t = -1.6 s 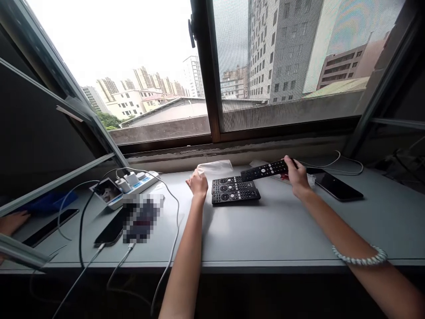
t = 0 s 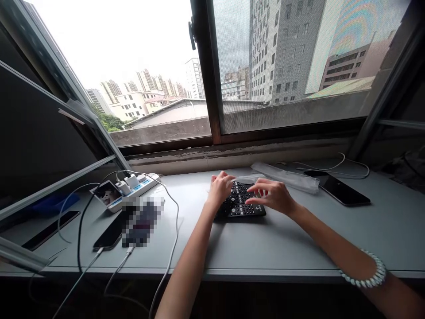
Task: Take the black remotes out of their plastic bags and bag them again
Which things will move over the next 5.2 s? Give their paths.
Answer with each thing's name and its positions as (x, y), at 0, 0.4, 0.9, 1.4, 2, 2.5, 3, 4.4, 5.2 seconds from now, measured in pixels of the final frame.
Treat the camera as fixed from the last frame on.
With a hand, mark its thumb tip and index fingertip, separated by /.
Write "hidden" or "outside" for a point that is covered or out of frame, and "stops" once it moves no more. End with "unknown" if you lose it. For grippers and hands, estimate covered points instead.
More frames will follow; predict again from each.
black remote control: (242, 212) (242, 212) (243, 211) (242, 210) (216, 195) (201, 198) (201, 198) (263, 171) (256, 171)
black remote control: (240, 201) (240, 201) (243, 200) (240, 200) (210, 193) (195, 195) stops
black remote control: (239, 191) (239, 191) (238, 191) (234, 191) (204, 190) (188, 192) stops
black remote control: (238, 184) (238, 184) (232, 183) (230, 184) (198, 183) (181, 187) stops
clear plastic bag: (242, 179) (257, 173) (271, 159) (274, 171) (263, 167) (249, 172) (236, 195) (227, 202) (224, 178)
left hand: (230, 181)/(236, 179) (248, 189)/(244, 167) (256, 219)/(244, 185) (262, 224)/(253, 187) (234, 192)/(218, 177) (212, 186)/(203, 180) (212, 187)/(207, 183) (249, 197)/(253, 197) (231, 178)/(241, 175)
right hand: (247, 202)/(248, 195) (265, 176)/(257, 174) (289, 169)/(281, 161) (282, 176)/(276, 170) (281, 169)/(276, 165) (270, 175)/(265, 171) (257, 198)/(249, 201) (273, 170)/(271, 165) (260, 179)/(260, 170)

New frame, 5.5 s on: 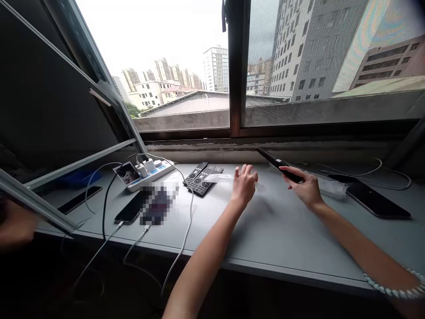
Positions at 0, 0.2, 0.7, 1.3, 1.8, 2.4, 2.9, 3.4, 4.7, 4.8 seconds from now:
black remote control: (280, 166) (282, 166) (276, 162) (277, 161) (288, 165) (283, 172) (276, 177) (265, 185) (280, 178) (276, 176)
clear plastic bag: (232, 181) (232, 184) (226, 173) (222, 182) (225, 177) (227, 175) (227, 183) (228, 178) (250, 184) (249, 184)
left hand: (251, 180)/(256, 182) (253, 189)/(256, 186) (240, 175)/(245, 171) (238, 179)/(244, 178) (243, 174)/(247, 176) (254, 181)/(257, 172) (254, 189)/(251, 185) (252, 183)/(254, 180) (267, 192)/(260, 183) (268, 191)/(259, 183)
right hand: (283, 175)/(280, 168) (285, 175)/(282, 167) (300, 177)/(278, 174) (300, 177)/(280, 172) (302, 161)/(301, 157) (306, 163)/(299, 164) (294, 165)/(281, 172) (274, 181)/(264, 182) (300, 166)/(280, 177) (297, 167)/(280, 173)

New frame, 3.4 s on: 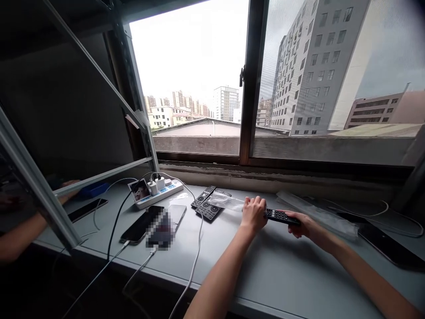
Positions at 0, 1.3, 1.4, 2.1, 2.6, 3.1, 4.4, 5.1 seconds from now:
black remote control: (278, 216) (294, 211) (291, 209) (277, 214) (265, 220) (261, 222) (280, 213) (282, 210)
clear plastic bag: (239, 204) (264, 214) (264, 214) (262, 216) (265, 220) (269, 222) (284, 213) (286, 210)
left hand: (264, 212)/(265, 209) (280, 223)/(272, 214) (280, 223)/(270, 213) (268, 216)/(267, 212) (276, 224)/(274, 218) (284, 233)/(282, 216) (274, 222)/(268, 209) (269, 219)/(262, 208)
right hand: (286, 212)/(275, 213) (312, 201)/(292, 209) (309, 201)/(292, 205) (296, 208)/(286, 207) (287, 220)/(278, 209) (283, 225)/(277, 212) (288, 209)/(288, 213) (291, 207)/(290, 210)

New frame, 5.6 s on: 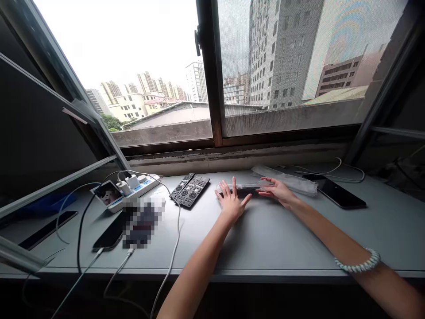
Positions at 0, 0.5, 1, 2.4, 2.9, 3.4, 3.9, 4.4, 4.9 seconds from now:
black remote control: (242, 191) (231, 188) stops
black remote control: (195, 193) (195, 193) (195, 193) (196, 194) (196, 196) (209, 185) (248, 189) (267, 171) (272, 166)
clear plastic bag: (244, 191) (230, 190) stops
clear plastic bag: (286, 179) (284, 180) (284, 180) (263, 173) (242, 201) (243, 206) (247, 207) (247, 207) (235, 190)
left hand: (251, 195)/(232, 180) (256, 199)/(237, 189) (252, 194)/(235, 189) (205, 191)/(198, 183) (203, 193)/(196, 186) (216, 184)/(211, 175) (256, 194)/(260, 183) (267, 216)/(261, 198) (232, 183)/(238, 185)
right hand: (263, 190)/(261, 180) (273, 182)/(269, 178) (281, 185)/(277, 180) (270, 177)/(266, 175) (252, 206)/(249, 206) (251, 205)/(246, 196) (259, 186)/(253, 184) (268, 173)/(269, 165) (271, 173)/(271, 164)

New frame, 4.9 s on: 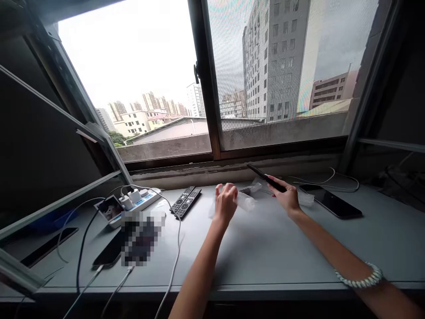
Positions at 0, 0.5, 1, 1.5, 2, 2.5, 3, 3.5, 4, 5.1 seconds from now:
black remote control: (268, 178) (268, 177) (261, 185) (253, 186) (262, 176) (267, 185) (270, 192) (270, 194) (269, 197) (253, 195)
clear plastic bag: (234, 202) (223, 200) (226, 208) (213, 211) (217, 209) (214, 209) (219, 209) (221, 211) (221, 213) (215, 211)
left hand: (231, 195)/(237, 197) (229, 203)/(234, 206) (242, 204)/(245, 207) (228, 200)/(229, 201) (234, 197)/(232, 188) (236, 203)/(233, 193) (243, 209)/(242, 199) (249, 213)/(245, 205) (250, 218)/(246, 210) (245, 207)/(242, 202)
right hand: (268, 184)/(268, 176) (270, 183)/(270, 175) (264, 184)/(266, 176) (268, 194)/(253, 193) (271, 183)/(266, 179) (280, 177)/(284, 172) (286, 179)/(284, 177) (285, 180)/(283, 179) (283, 180)/(279, 180) (267, 180)/(264, 184)

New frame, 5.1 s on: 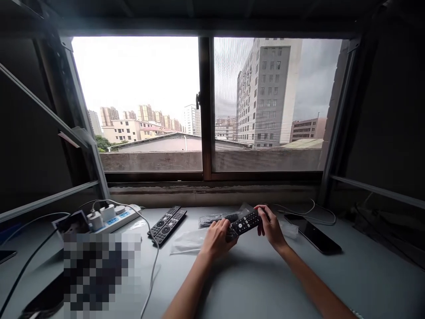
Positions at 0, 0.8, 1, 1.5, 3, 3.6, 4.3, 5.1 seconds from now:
black remote control: (243, 224) (229, 232) (227, 237) (227, 231) (223, 235) (221, 241) (218, 241) (214, 243)
clear plastic bag: (202, 239) (205, 238) (205, 242) (207, 238) (220, 233) (222, 239) (225, 239) (220, 240)
left hand: (233, 237)/(230, 231) (234, 235)/(234, 229) (239, 237)/(237, 231) (234, 228)/(234, 224) (237, 233)/(233, 225) (246, 241)/(237, 228) (249, 242)/(242, 230) (240, 238)/(240, 235)
right hand: (258, 209)/(254, 212) (242, 222)/(238, 224) (240, 225)/(236, 227) (242, 222)/(235, 219) (246, 218)/(244, 215) (244, 228)/(241, 228) (246, 235)/(239, 226) (248, 218)/(242, 221)

